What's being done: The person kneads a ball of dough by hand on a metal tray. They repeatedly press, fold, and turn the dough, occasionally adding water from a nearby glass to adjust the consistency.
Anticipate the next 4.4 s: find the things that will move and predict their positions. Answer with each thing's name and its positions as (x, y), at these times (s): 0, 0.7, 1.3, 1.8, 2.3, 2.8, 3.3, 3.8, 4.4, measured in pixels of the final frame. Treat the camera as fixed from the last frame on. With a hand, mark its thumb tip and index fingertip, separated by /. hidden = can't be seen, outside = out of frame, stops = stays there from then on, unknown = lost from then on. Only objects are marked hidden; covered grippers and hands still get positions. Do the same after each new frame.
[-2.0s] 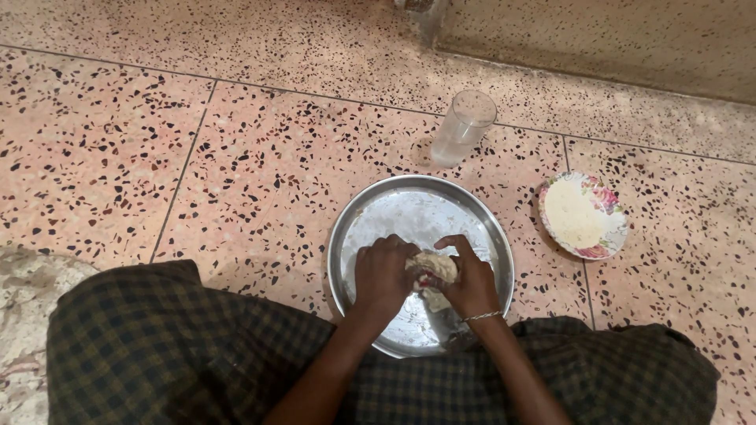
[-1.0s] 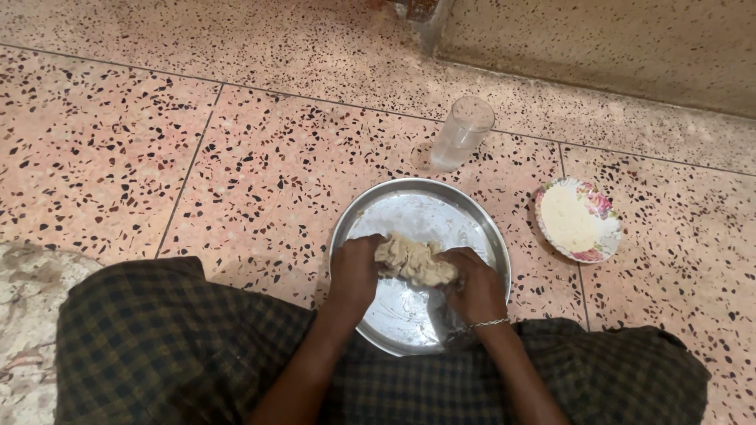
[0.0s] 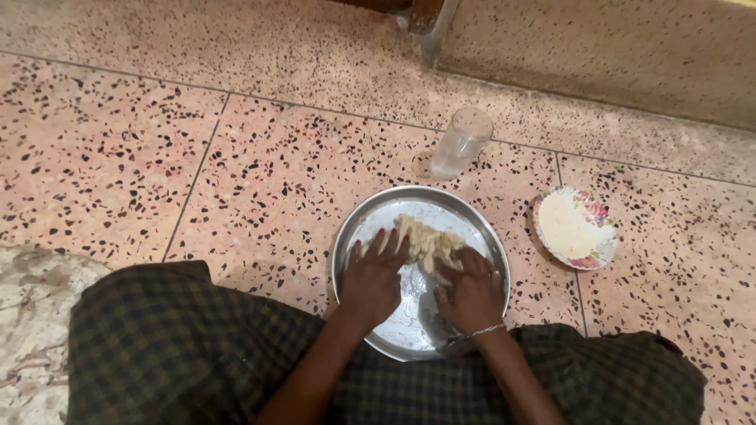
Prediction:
pale lump of dough: (428, 244) (426, 268) (418, 267) (426, 280) (436, 257) (422, 242) (414, 264) (424, 264) (422, 264)
left hand: (395, 281)/(405, 237) (407, 276)/(409, 247) (401, 290)/(421, 254) (413, 274)/(405, 258) (399, 246)/(377, 218) (417, 282)/(408, 226) (411, 293)/(419, 252) (419, 278)/(411, 257) (414, 288)/(408, 251)
right hand: (439, 294)/(436, 259) (455, 281)/(452, 271) (421, 298)/(425, 268) (453, 270)/(442, 267) (461, 267)/(477, 254) (440, 279)/(445, 247) (435, 288)/(425, 284) (458, 283)/(455, 260) (444, 288)/(437, 262)

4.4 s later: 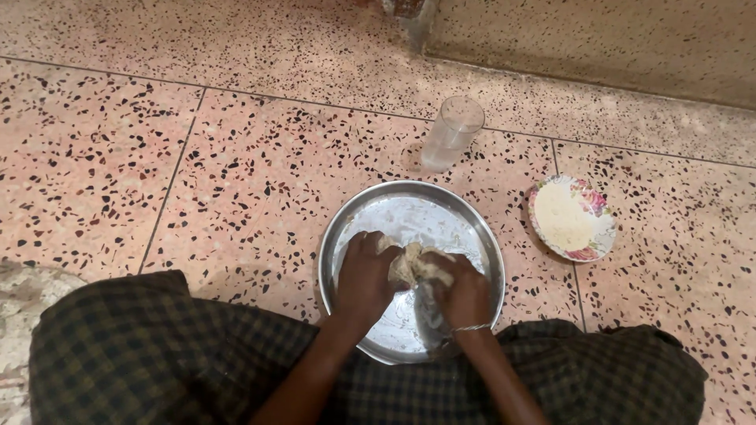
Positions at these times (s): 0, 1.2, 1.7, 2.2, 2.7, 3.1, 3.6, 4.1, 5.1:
pale lump of dough: (413, 263) (417, 252) (418, 251) (407, 252) (395, 261) (400, 270) (408, 265) (414, 276) (406, 227)
left hand: (405, 288)/(398, 250) (386, 229)/(391, 234) (400, 245)/(388, 235) (428, 312)/(398, 228) (393, 288)/(394, 244) (393, 269)/(383, 247) (384, 252)/(379, 236) (401, 327)/(407, 242) (368, 236)/(397, 205)
right hand: (437, 286)/(429, 260) (493, 254)/(467, 251) (463, 265)/(460, 243) (427, 299)/(428, 238) (392, 300)/(405, 237) (410, 280)/(417, 250) (429, 270)/(433, 244) (410, 315)/(412, 237) (420, 250)/(413, 206)

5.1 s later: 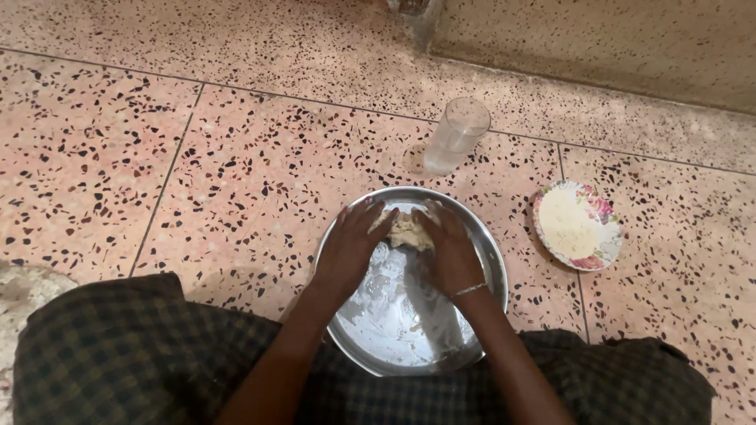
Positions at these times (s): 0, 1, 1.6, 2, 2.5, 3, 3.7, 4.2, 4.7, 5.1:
pale lump of dough: (406, 229) (397, 278) (428, 261) (414, 274) (395, 270) (413, 234) (404, 292) (425, 284) (418, 256) (428, 253)
left hand: (368, 238)/(398, 207) (377, 281)/(390, 255) (407, 274)/(407, 247) (386, 278)/(387, 271) (368, 257)/(359, 214) (354, 223)/(329, 186) (339, 217)/(304, 188) (377, 233)/(361, 190) (374, 233)/(358, 191) (370, 230)/(353, 190)
right hand: (420, 253)/(414, 208) (423, 293)/(411, 276) (433, 281)/(439, 251) (443, 271)/(438, 267) (380, 313)/(378, 254) (403, 241)/(416, 216) (389, 330)/(373, 322) (416, 309)/(419, 248) (430, 254)/(431, 233) (447, 257)/(446, 232)

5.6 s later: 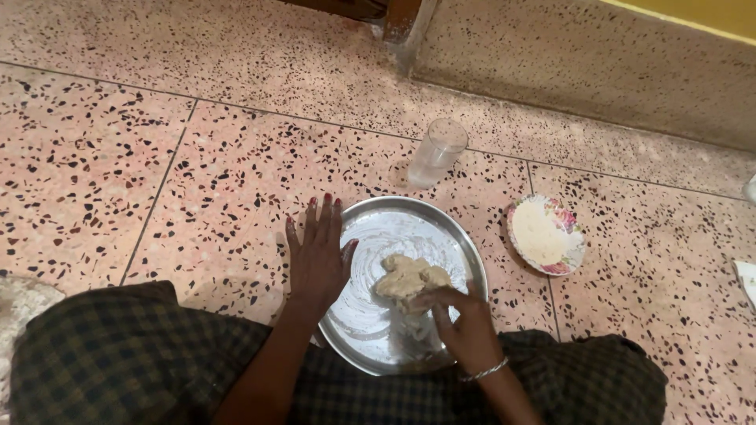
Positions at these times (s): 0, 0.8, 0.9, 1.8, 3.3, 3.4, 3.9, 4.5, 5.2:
pale lump of dough: (412, 281) (396, 256) (392, 258) (420, 303) (424, 266) (420, 270) (407, 272) (400, 276) (401, 266)
left hand: (354, 241)/(336, 204) (358, 243)/(339, 202) (356, 243)/(338, 202) (353, 241)/(334, 202) (354, 241)/(328, 203) (354, 242)/(326, 202) (359, 246)/(332, 203) (358, 248)/(330, 207) (369, 262)/(357, 215)
right hand: (434, 307)/(421, 305) (397, 253)/(399, 235) (397, 259)/(397, 239) (420, 325)/(429, 282) (430, 282)/(422, 276) (448, 278)/(439, 271) (396, 307)/(400, 275) (407, 278)/(398, 275) (418, 291)/(412, 253)

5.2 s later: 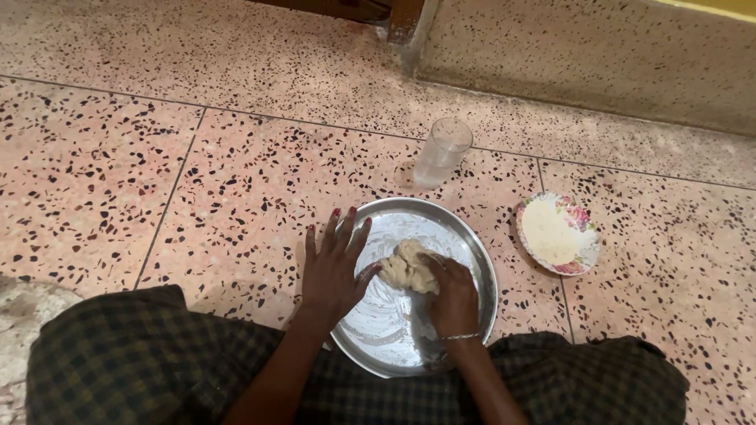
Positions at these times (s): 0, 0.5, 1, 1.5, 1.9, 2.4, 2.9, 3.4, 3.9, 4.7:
pale lump of dough: (411, 268) (418, 267) (410, 265) (415, 276) (414, 295) (414, 287) (410, 286) stops
right hand: (429, 293)/(422, 255) (430, 287)/(434, 253) (386, 289)/(426, 239) (408, 282)/(405, 267) (407, 313)/(414, 254) (445, 298)/(439, 271) (402, 307)/(419, 261) (404, 281)/(417, 267) (410, 279)/(411, 253) (433, 274)/(428, 257)

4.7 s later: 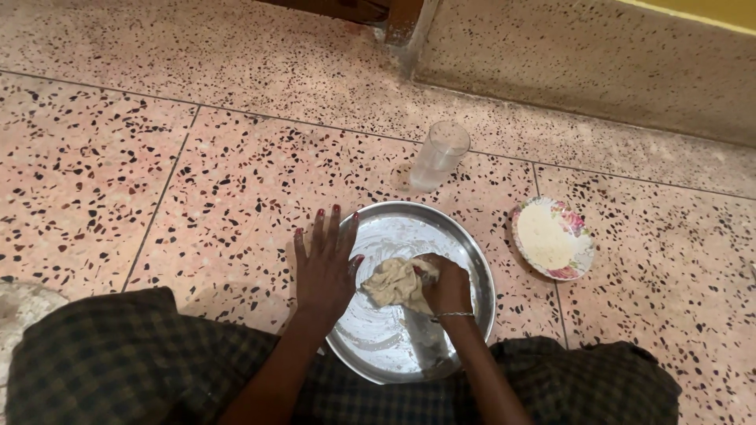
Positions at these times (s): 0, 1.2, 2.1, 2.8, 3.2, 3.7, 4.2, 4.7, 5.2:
pale lump of dough: (399, 284) (432, 265) (437, 265) (386, 280) (390, 273) (416, 283) (414, 280) (416, 289) (408, 281)
left hand: (361, 255)/(354, 215) (333, 257)/(347, 209) (344, 247)/(326, 207) (343, 244)/(322, 206) (340, 243)/(319, 207) (403, 280)/(394, 242) (385, 279)/(395, 263) (379, 301)/(376, 234) (377, 287)/(364, 271)
right hand: (426, 276)/(421, 259) (425, 269)/(445, 254) (461, 273)/(451, 243) (402, 291)/(382, 265) (400, 277)/(392, 261) (417, 301)/(417, 258) (432, 286)/(429, 266) (435, 326)/(438, 258) (424, 306)/(440, 276)

